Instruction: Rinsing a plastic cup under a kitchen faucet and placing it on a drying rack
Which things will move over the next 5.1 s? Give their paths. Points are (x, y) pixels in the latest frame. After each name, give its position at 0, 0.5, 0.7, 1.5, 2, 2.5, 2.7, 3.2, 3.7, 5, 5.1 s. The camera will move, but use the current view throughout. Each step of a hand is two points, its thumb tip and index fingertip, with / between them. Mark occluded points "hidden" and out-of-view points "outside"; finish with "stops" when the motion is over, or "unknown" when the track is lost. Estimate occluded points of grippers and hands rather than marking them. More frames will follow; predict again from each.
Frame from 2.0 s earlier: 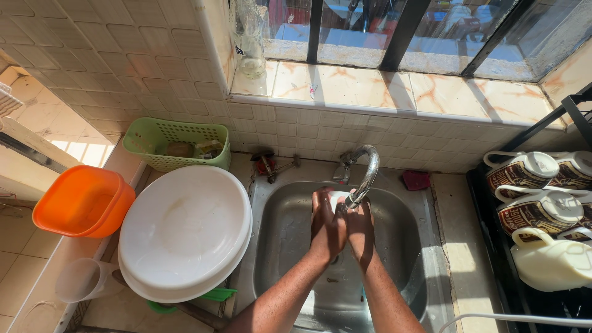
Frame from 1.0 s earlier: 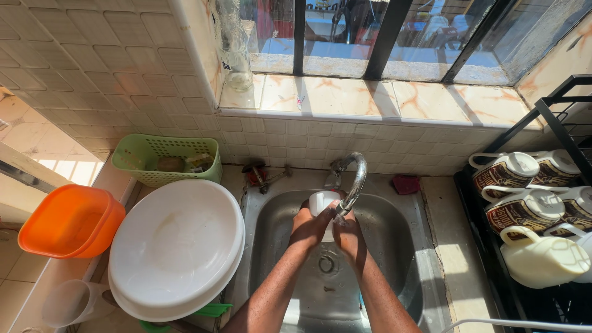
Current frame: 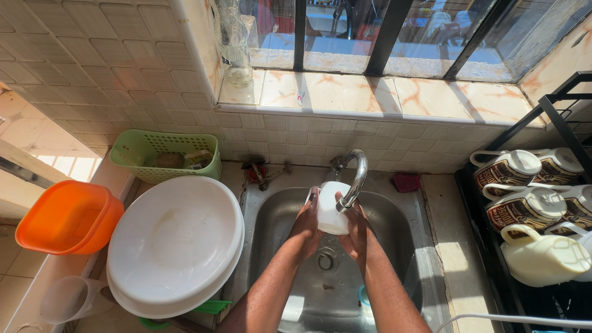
white plastic cup with handle: (333, 207) (329, 204) (330, 206) (332, 208) (327, 210) (322, 203) (323, 200) (317, 202) (329, 210) (330, 215) (328, 214)
left hand: (316, 186)/(330, 197) (314, 195)/(322, 202) (319, 203)/(322, 203) (319, 196)/(322, 193) (340, 191)/(318, 191) (313, 187)/(316, 202) (307, 183)/(327, 203) (304, 193)/(323, 204) (311, 197)/(326, 206) (313, 209)/(327, 210) (312, 209)/(326, 211)
right hand: (336, 194)/(334, 191) (333, 189)/(325, 195) (334, 189)/(324, 196) (335, 185)/(339, 192) (334, 206)/(335, 189) (338, 196)/(329, 193) (313, 203)/(325, 193) (320, 204)/(318, 191) (343, 198)/(339, 197) (332, 212)/(338, 205) (332, 214)/(336, 206)

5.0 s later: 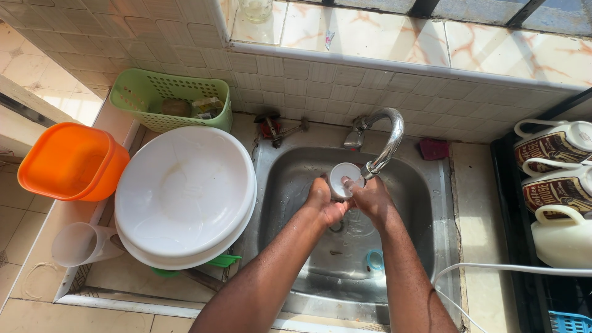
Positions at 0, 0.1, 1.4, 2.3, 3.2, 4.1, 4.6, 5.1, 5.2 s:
white plastic cup with handle: (346, 182) (345, 182) (346, 182) (341, 173) (347, 185) (335, 190) (333, 199) stops
left hand: (329, 175)/(343, 177) (327, 175)/(342, 178) (328, 181)/(338, 184) (333, 162)/(336, 176) (345, 175)/(330, 168) (317, 153)/(329, 172) (320, 153)/(321, 161) (325, 154)/(322, 159) (328, 155)/(325, 160)
right hand: (349, 180)/(355, 173) (350, 182)/(354, 173) (332, 202)/(349, 172) (334, 188)/(353, 164) (330, 195)/(358, 174) (329, 211)/(337, 169) (325, 208)/(342, 195) (321, 204)/(340, 192) (323, 199)/(346, 190)

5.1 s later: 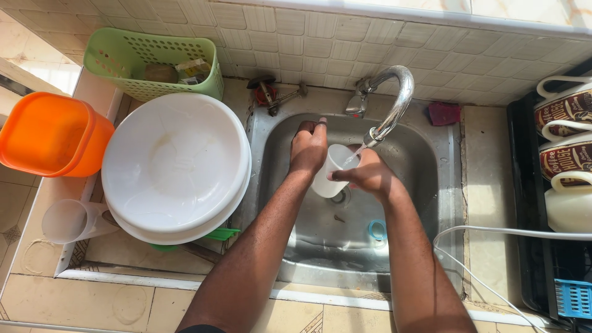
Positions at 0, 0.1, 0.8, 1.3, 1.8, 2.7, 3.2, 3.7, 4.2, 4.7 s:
white plastic cup with handle: (335, 170) (334, 168) (334, 174) (331, 187) (333, 175) (331, 187) (331, 191) (330, 165) (339, 143) (339, 139)
left hand: (322, 120)/(320, 126) (326, 120)/(323, 127) (326, 120)/(324, 125) (330, 122)/(327, 127) (335, 127)/(334, 131) (341, 130)/(345, 145) (343, 132)/(344, 147) (317, 124)/(317, 124) (315, 114)/(309, 135) (337, 117)/(321, 129)
right hand: (319, 174)/(340, 162) (321, 168)/(346, 159) (321, 174)/(345, 160) (317, 185)/(340, 170) (319, 185)/(339, 164) (312, 187)/(330, 180) (327, 191)/(344, 172) (342, 144)/(341, 166) (338, 141)/(352, 147) (331, 158)/(338, 164)

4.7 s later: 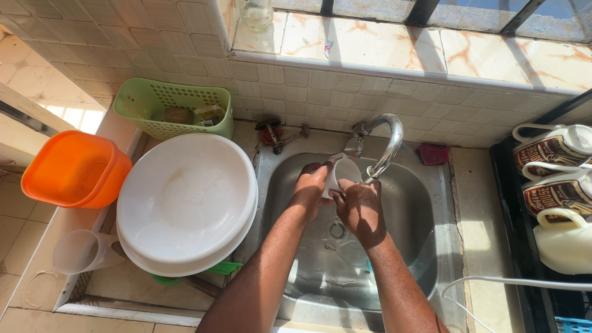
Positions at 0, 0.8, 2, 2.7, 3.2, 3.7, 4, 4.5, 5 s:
white plastic cup with handle: (341, 178) (351, 186) (353, 190) (346, 188) (342, 191) (347, 192) (348, 193) (343, 191) (349, 193)
left hand: (340, 158)/(325, 168) (346, 171)/(332, 168) (341, 183)/(331, 177) (338, 167)/(335, 178) (335, 169)/(329, 178) (332, 169)/(332, 177) (335, 170)/(334, 177) (333, 167)/(323, 176) (340, 170)/(337, 178)
right hand: (335, 195)/(341, 201) (341, 211)/(342, 221) (343, 216)/(343, 227) (335, 213)/(340, 219) (346, 218)/(346, 224) (336, 217)/(334, 222) (337, 217)/(332, 220) (345, 223)/(336, 222) (338, 216)/(333, 214)

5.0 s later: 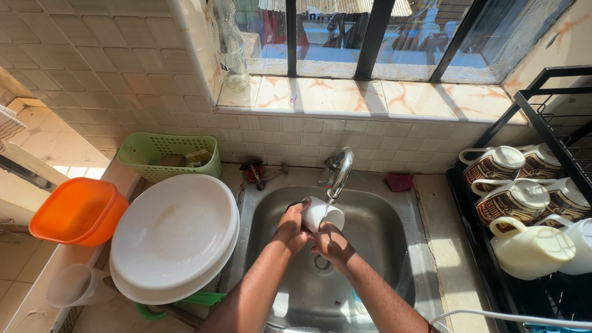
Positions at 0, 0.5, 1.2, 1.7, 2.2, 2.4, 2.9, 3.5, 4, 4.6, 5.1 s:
left hand: (313, 195)/(311, 203) (300, 187)/(308, 192) (317, 204)/(316, 211) (306, 184)/(304, 198) (314, 200)/(312, 208) (315, 203)/(313, 210) (316, 206)/(316, 210) (313, 204)/(309, 212) (311, 198)/(308, 208) (310, 211)/(308, 215) (310, 202)/(307, 203)
right hand: (313, 237)/(310, 237) (325, 246)/(323, 244) (310, 242)/(310, 244) (313, 234)/(309, 239) (326, 243)/(325, 242) (322, 241)/(322, 241) (319, 225)/(325, 219) (321, 237)/(316, 242) (321, 238)/(323, 241) (310, 233)/(308, 236) (317, 239)/(321, 238)

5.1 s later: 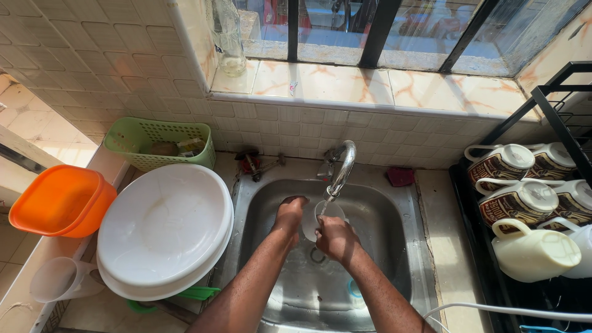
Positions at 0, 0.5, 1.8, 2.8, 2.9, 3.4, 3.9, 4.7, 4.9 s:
white plastic cup with handle: (323, 219) (320, 221) (319, 222) (316, 228) (318, 223) (318, 208) (322, 206) (331, 205) (329, 207)
left hand: (310, 196)/(307, 197) (312, 198)/(310, 197) (310, 199)/(310, 198) (309, 198)/(309, 198) (312, 197)/(311, 198) (317, 192)/(310, 196) (316, 194)/(312, 195) (312, 190)/(323, 192) (313, 191)/(329, 193)
right hand: (316, 234)/(320, 233) (319, 237)/(318, 238) (320, 237)/(317, 237) (316, 238)/(315, 241) (317, 239)/(316, 240) (317, 227)/(314, 228) (339, 201)/(334, 193) (356, 184)/(354, 191) (354, 182)/(347, 192)

